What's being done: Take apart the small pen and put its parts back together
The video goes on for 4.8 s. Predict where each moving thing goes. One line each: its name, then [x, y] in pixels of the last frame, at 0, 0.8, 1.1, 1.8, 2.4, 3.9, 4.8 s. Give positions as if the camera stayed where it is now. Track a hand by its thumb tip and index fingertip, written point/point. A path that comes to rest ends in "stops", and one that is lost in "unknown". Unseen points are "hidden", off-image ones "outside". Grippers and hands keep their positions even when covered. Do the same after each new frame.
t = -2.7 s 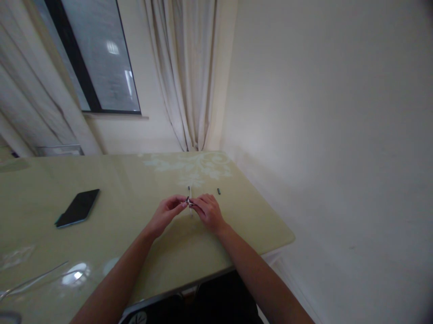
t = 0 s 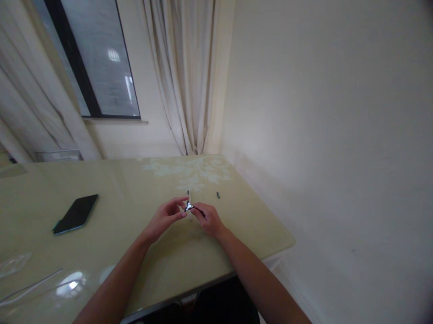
left hand: [187, 213]/[189, 200] [188, 212]/[189, 201] [187, 210]/[188, 199] [188, 210]/[189, 198] [188, 208]/[190, 197] [177, 202]/[179, 193] [184, 206]/[187, 200]
right hand: [191, 210]/[186, 211] [191, 210]/[188, 210] [191, 209]/[188, 209] [191, 210]/[188, 210] [190, 210]/[188, 209] [206, 261]/[192, 250] [191, 210]/[191, 212]

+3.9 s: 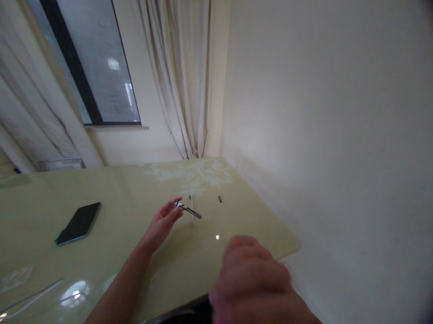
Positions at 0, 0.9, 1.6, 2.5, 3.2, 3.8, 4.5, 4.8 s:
black and silver razor handle: [189, 211] [196, 212] [196, 216] [197, 216] [197, 214] [197, 215] [197, 214] [222, 189]
left hand: [179, 207]/[180, 198] [186, 211]/[189, 205] [188, 215]/[189, 212] [190, 221]/[193, 207] [190, 218]/[191, 205] [185, 213]/[188, 207] [184, 212]/[187, 207] [189, 214]/[189, 210]
right hand: [209, 269]/[194, 258] [193, 215]/[193, 217] [192, 221]/[193, 219] [195, 216]/[194, 218] [194, 214]/[192, 216] [192, 217]/[192, 215] [192, 217]/[192, 215] [221, 190]/[218, 192]

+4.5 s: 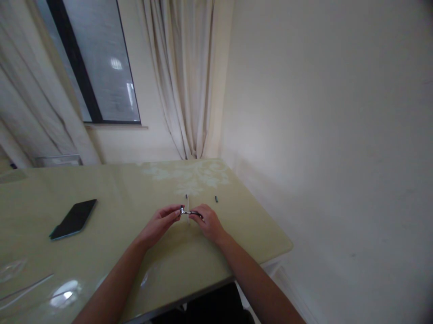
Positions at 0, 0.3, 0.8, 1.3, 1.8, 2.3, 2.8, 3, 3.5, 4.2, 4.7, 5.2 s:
black and silver razor handle: [192, 212] [219, 189] [233, 191] [232, 194] [231, 194] [232, 192] [232, 194] [232, 198] stops
white toothbrush with dark bristles: [187, 207] [187, 207] [187, 207] [187, 206] [186, 202] [188, 203] [193, 203] [212, 199] [231, 189] [194, 193] [200, 201] [198, 199]
small razor blade cartridge: [216, 199] [216, 199] [216, 199] [216, 199] [216, 199] [216, 199] [216, 199] [216, 199] [215, 199] [186, 206] stops
left hand: [180, 212]/[183, 207] [185, 213]/[186, 210] [190, 211]/[184, 215] [186, 212]/[182, 219] [185, 208]/[182, 216] [187, 210]/[183, 218] [191, 211]/[188, 219] [209, 209]/[206, 214] [216, 202]/[214, 196] [185, 210]/[186, 202] [190, 213]/[191, 202] [189, 211]/[187, 203]
right hand: [188, 216]/[188, 215] [217, 190]/[214, 192] [231, 192]/[229, 197] [228, 195]/[229, 198] [228, 197]/[230, 198] [230, 195]/[230, 197] [231, 193]/[231, 199] [217, 194]/[219, 204] [228, 191]/[226, 202] [191, 197]/[193, 206] [191, 204]/[195, 210] [195, 199]/[190, 208]

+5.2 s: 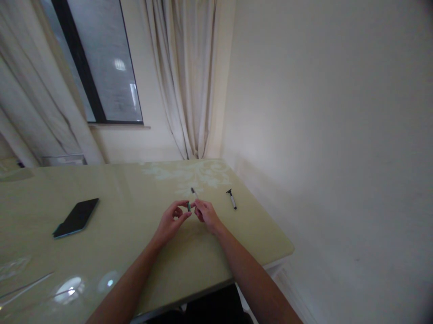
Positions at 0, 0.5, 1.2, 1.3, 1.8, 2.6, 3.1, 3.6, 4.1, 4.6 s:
white toothbrush with dark bristles: [198, 200] [193, 209] [194, 207] [194, 206] [193, 208] [194, 207] [192, 210] [189, 210] [193, 208] [194, 207]
right hand: [195, 199]/[190, 208] [194, 207]/[194, 216] [194, 205]/[192, 212] stops

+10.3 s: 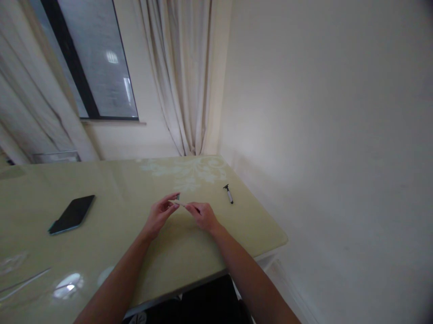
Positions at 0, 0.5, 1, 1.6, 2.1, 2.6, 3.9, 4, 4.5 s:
white toothbrush with dark bristles: [185, 206] [192, 201] [187, 206] [187, 207] [191, 201] [188, 205] [185, 210] [191, 203] [191, 204]

